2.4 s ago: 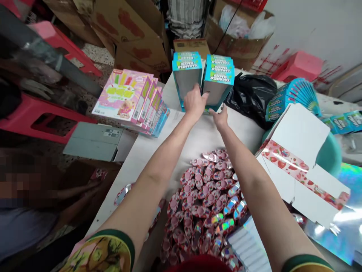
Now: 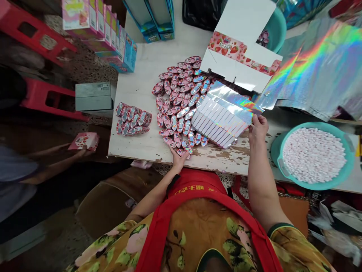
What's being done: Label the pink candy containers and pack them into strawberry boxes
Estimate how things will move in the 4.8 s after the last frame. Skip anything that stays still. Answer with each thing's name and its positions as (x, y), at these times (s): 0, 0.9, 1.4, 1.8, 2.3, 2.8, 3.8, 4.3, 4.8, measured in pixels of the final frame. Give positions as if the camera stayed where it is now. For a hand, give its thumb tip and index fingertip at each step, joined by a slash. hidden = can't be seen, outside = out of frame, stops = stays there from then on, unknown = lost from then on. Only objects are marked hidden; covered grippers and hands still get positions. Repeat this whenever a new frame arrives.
holographic sticker sheet: (225, 115) (234, 154) (228, 146) (227, 146) (225, 145) (233, 120) (233, 120) (233, 120) (229, 122)
left hand: (188, 153)/(170, 145) (251, 134)/(253, 134) (253, 134)/(254, 131) (257, 139)/(259, 136) (259, 136)/(257, 136) (185, 140)/(182, 142) (178, 151)/(178, 152) (177, 150)/(178, 150) (188, 136)/(188, 138)
right hand: (254, 115)/(257, 117) (271, 144)/(265, 140) (262, 138)/(256, 140) (263, 138)/(260, 140) (259, 132)/(259, 137) (253, 98)/(262, 91) (186, 154)/(188, 158) (190, 155)/(193, 155) unknown

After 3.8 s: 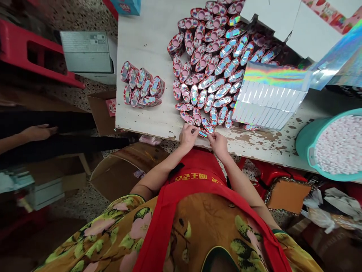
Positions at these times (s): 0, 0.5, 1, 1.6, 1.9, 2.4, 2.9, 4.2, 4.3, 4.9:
holographic sticker sheet: (271, 96) (271, 96) (266, 100) (259, 104) (258, 100) (257, 97) stops
pink oval candy container: hidden hidden hidden hidden hidden hidden (182, 110) (186, 106) (186, 106) (171, 109)
left hand: (197, 130)/(197, 131) (196, 129)/(196, 129) (213, 114)/(213, 116) (313, 77)/(319, 72) (303, 95)/(301, 99) (200, 111)/(193, 113) (176, 108)/(171, 112) (179, 105)/(179, 106) (179, 105)/(179, 107) (162, 109)/(162, 110)

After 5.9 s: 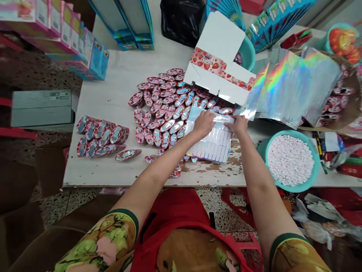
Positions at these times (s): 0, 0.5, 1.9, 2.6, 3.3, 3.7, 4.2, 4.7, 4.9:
holographic sticker sheet: (210, 136) (209, 137) (204, 130) (208, 130) stops
pink oval candy container: (152, 159) (152, 159) (153, 160) (142, 159) stops
pink oval candy container: hidden hidden hidden hidden hidden (168, 160) (162, 156) stops
left hand: (213, 121)/(215, 117) (227, 122)/(228, 121) (145, 156)/(143, 153) (177, 140)/(178, 139) (214, 130)/(214, 133) (162, 155)/(158, 155) (155, 150)/(156, 152) (158, 146)/(158, 148) (155, 147)/(156, 149)
right hand: (226, 122)/(232, 118) (233, 118)/(233, 117) (158, 162)/(163, 165) (226, 119)/(234, 119) (234, 113)/(235, 110) (171, 159)/(174, 152) (161, 161)/(164, 166) (163, 161)/(169, 165) (181, 144)/(185, 147)

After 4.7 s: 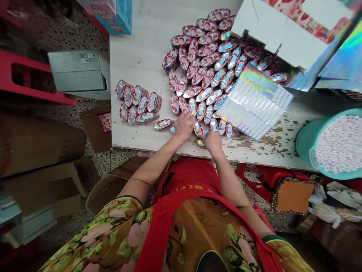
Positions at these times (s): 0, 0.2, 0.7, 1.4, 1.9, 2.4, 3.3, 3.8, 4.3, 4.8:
holographic sticker sheet: (255, 102) (255, 102) (247, 104) (251, 110) (259, 100) (259, 100) (259, 100) (259, 100) (259, 100) (258, 105)
pink oval candy container: hidden hidden hidden hidden hidden (175, 108) (165, 105) (171, 107) stops
pink oval candy container: (199, 130) (196, 130) (189, 128) stops
left hand: (194, 120)/(193, 121) (191, 120)/(191, 123) (190, 122)/(188, 124) (270, 94)/(271, 93) (239, 99)/(236, 102) (173, 123)/(169, 127) (160, 108)/(158, 112) (161, 107)/(164, 108) (160, 104)/(161, 103) (245, 97)/(249, 97)
right hand: (198, 135)/(203, 140) (221, 119)/(223, 122) (280, 91)/(284, 91) (281, 86)/(277, 86) (286, 85)/(292, 72) (181, 109)/(166, 103) (162, 104)/(171, 109) (175, 102)/(177, 102) (220, 87)/(223, 83) (275, 86)/(282, 85)

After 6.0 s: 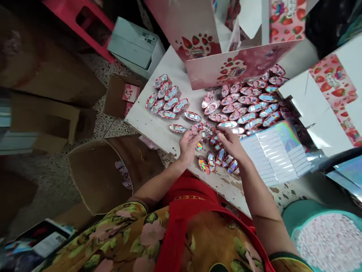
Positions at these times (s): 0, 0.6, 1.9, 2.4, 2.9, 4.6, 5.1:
pink oval candy container: (203, 130) (191, 129) (194, 128) (190, 127) hidden hidden hidden
left hand: (203, 133)/(198, 136) (186, 130)/(184, 133) (185, 132)/(185, 132) (195, 149)/(196, 140) (206, 133)/(201, 130) (209, 103)/(209, 91) (226, 86)/(226, 79)
right hand: (217, 134)/(216, 131) (196, 123)/(203, 125) (201, 124)/(205, 122) (195, 122)/(194, 113) (211, 162)/(215, 158) (202, 151)/(215, 144) (299, 180)/(301, 185)

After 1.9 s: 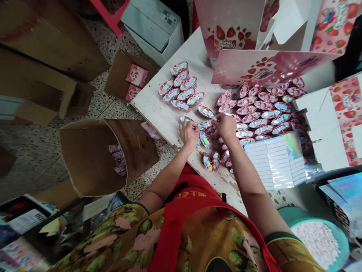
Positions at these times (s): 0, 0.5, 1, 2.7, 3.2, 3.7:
holographic sticker sheet: (275, 162) (275, 162) (275, 162) (275, 162) (274, 168) (271, 239)
left hand: (196, 127)/(196, 127) (202, 145)/(205, 137) (217, 132)/(213, 128) (230, 102)/(230, 89) (247, 88)/(247, 81) (266, 96)/(264, 87)
right hand: (214, 122)/(217, 121) (207, 118)/(207, 109) (219, 161)/(223, 158) (213, 149)/(226, 144) (296, 190)/(296, 194) (268, 264)/(267, 270)

